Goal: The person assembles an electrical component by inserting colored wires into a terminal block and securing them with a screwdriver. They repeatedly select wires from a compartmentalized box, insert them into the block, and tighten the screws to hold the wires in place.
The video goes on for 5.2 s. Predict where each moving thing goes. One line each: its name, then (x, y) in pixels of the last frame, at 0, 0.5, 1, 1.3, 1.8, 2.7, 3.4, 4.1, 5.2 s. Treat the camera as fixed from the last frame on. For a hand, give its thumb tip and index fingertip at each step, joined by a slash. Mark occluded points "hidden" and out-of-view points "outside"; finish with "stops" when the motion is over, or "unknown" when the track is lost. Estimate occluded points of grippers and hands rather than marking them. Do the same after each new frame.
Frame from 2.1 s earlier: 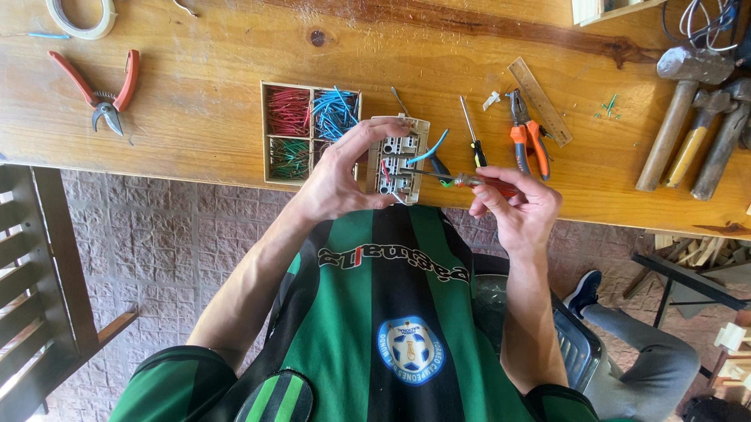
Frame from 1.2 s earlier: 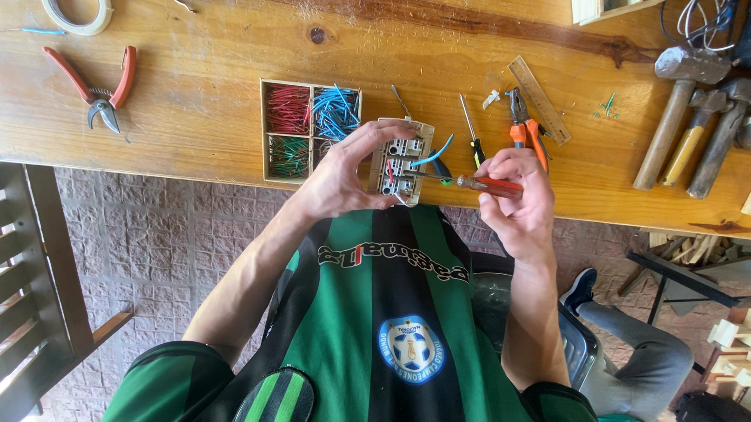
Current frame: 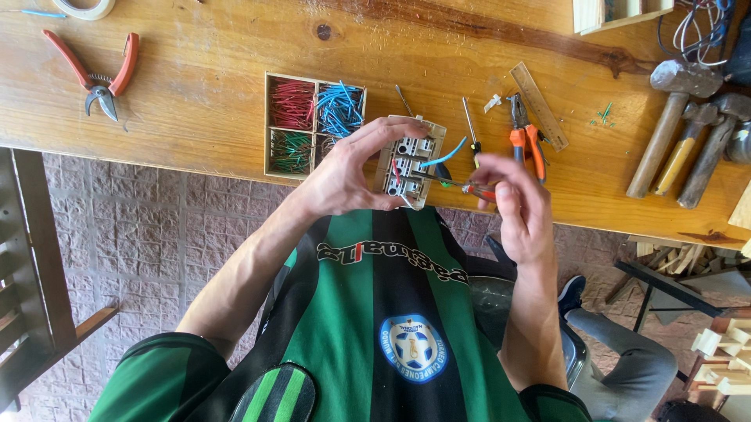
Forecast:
red-handled screwdriver: (467, 188) (472, 198) (474, 200) (471, 199) (466, 196) (488, 191) (440, 139) (450, 126) (449, 128)
left hand: (411, 205)/(422, 133) (414, 215)/(429, 140) (410, 218)/(425, 140) (407, 216)/(420, 138) (407, 218)/(422, 141) (401, 210)/(412, 137) (406, 196)/(411, 143) (408, 193)/(412, 148) (404, 196)/(403, 146)
right hand: (496, 185)/(478, 159) (469, 202)/(479, 185) (485, 209)/(512, 177) (477, 210)/(501, 178) (466, 206)/(481, 181) (482, 198)/(496, 178) (434, 148)/(441, 139) (445, 138)/(452, 126) (457, 132)/(463, 124)

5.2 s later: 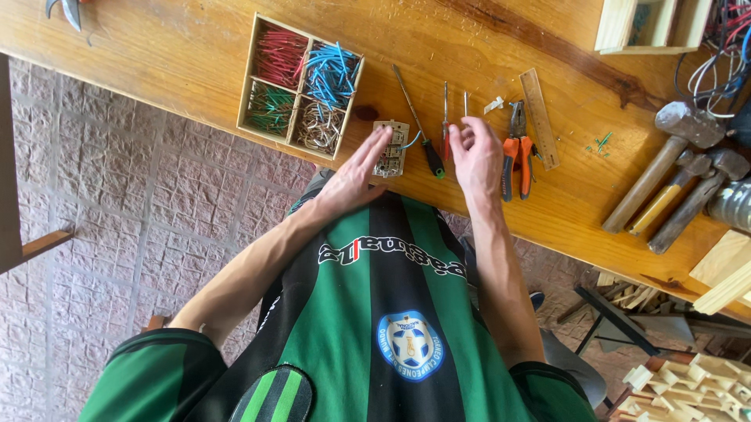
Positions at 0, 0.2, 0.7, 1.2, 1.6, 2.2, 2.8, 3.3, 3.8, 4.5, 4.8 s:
short white wire: hidden hidden hidden (330, 127) (343, 136) (338, 153) (343, 156) (346, 185) (355, 206) (388, 202) (386, 211)
left hand: (384, 183)/(393, 130) (355, 189)/(367, 154) (300, 136)/(295, 136) (280, 132)/(274, 131) (285, 128)/(283, 121) (320, 152)/(322, 143) (323, 152)/(322, 146) (339, 182)/(335, 177) (350, 205)/(349, 214) (384, 200)/(378, 215) (387, 209)/(378, 225)
right hand: (452, 128)/(461, 121) (471, 129)/(477, 122) (344, 153)/(347, 142) (338, 136)/(338, 133) (359, 140)/(356, 137) (353, 163)/(359, 156) (373, 170)/(367, 167) (354, 184)/(351, 188) (360, 206)/(358, 203) (393, 201)/(391, 199) (393, 210)/(391, 208)

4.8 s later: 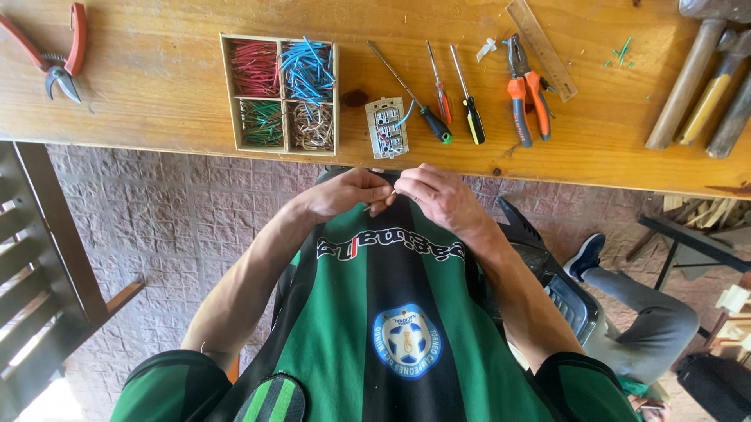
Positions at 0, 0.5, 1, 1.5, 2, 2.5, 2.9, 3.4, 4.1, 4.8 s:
short white wire: (393, 191) (399, 174) (394, 173) (385, 169) (380, 173) (382, 183) (380, 177) (383, 182) (386, 176) (385, 167)
left hand: (393, 189)/(389, 207) (399, 179)/(395, 185) (387, 175)/(393, 197) (385, 177)/(383, 182) (374, 169)/(375, 172) (380, 186)/(376, 182) (377, 179)/(369, 179) (379, 184)/(375, 181) (382, 178)/(379, 175) (375, 157)/(366, 171)
right hand: (400, 189)/(398, 187) (401, 175)/(402, 172) (412, 166)/(400, 169) (389, 171)/(388, 167) (387, 177)/(386, 176) (390, 183)/(385, 181) (387, 181)/(387, 175) (388, 185)/(387, 181) (389, 179)/(388, 173) (394, 168)/(388, 169)

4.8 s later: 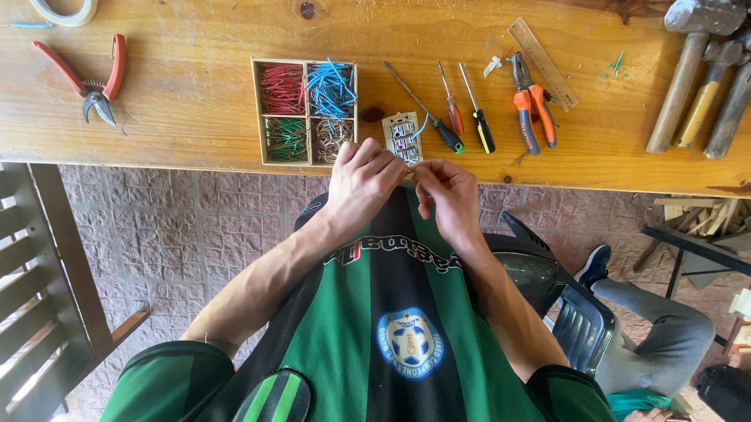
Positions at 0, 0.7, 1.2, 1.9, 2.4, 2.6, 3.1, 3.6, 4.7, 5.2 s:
short white wire: (411, 170) (421, 173) (406, 176) (416, 166) (417, 147) stops
left hand: (403, 160)/(394, 173) (422, 174)/(413, 173) (400, 180)/(400, 177) (413, 166)/(413, 156) (406, 177)/(399, 117) (403, 171)/(399, 118) (403, 168)/(399, 123) stops
right hand: (418, 171)/(412, 173) (424, 172)/(424, 172) (411, 190)/(412, 178) (425, 178)/(428, 166) (426, 147)/(424, 146) (421, 147)/(422, 148) (420, 148)/(419, 150) (421, 150)/(420, 152) (418, 144)/(414, 146) (421, 144)/(419, 143)

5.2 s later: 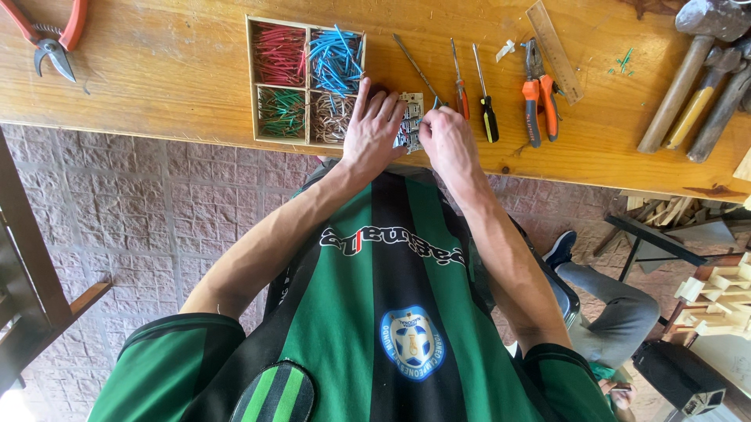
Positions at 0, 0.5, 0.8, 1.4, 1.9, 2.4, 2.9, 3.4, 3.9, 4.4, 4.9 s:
beige terminal block with wires: (406, 122) (406, 122) (406, 122) (406, 122) (406, 122) (406, 122) (406, 122) (406, 124) (413, 122) (425, 121) (425, 124)
red-handled screwdriver: (460, 80) (460, 80) (460, 80) (460, 80) (460, 80) (460, 80) (460, 80) (460, 80) (460, 80) (459, 84) (507, 112)
left hand: (403, 151)/(404, 105) (406, 155)/(402, 101) (406, 153)/(402, 101) (405, 155)/(403, 103) (403, 155)/(402, 104) (404, 154)/(403, 103) (404, 155)/(403, 101) (398, 156)/(407, 101) (409, 154)/(415, 98) (420, 161)/(428, 87) (415, 169)/(426, 84)
right hand: (426, 125)/(423, 124) (415, 126)/(414, 120) (411, 125)/(411, 119) (410, 130)/(411, 124) (410, 132)/(413, 124) (411, 132)/(413, 125) (429, 134)/(424, 123) (456, 122)/(464, 112) (482, 100)/(493, 92) (451, 97)/(463, 86) (509, 122)/(501, 115)

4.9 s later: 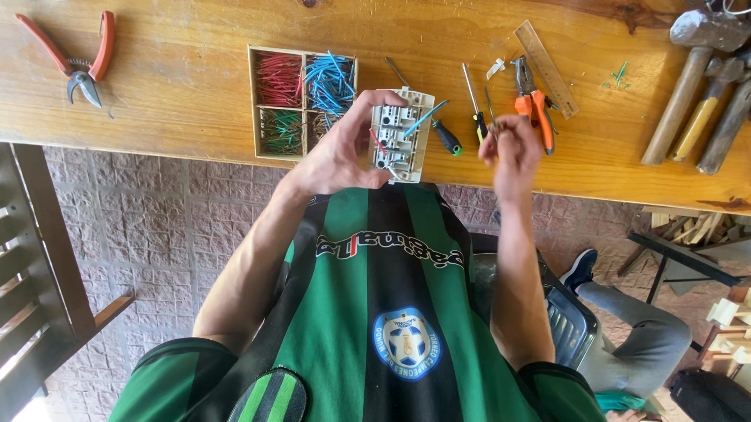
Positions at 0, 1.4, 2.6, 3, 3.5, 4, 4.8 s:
red-handled screwdriver: (494, 125) (466, 166) (461, 159) (462, 159) (461, 157) stops
left hand: (396, 178)/(401, 99) (396, 199)/(407, 108) (388, 191)/(395, 103) (395, 193)/(401, 98) stops
right hand: (498, 135)/(489, 128) (479, 163)/(475, 159) (480, 175)/(509, 145) (489, 159)/(484, 147) (473, 173)/(487, 156) (476, 170)/(507, 136) (472, 171)/(490, 151)

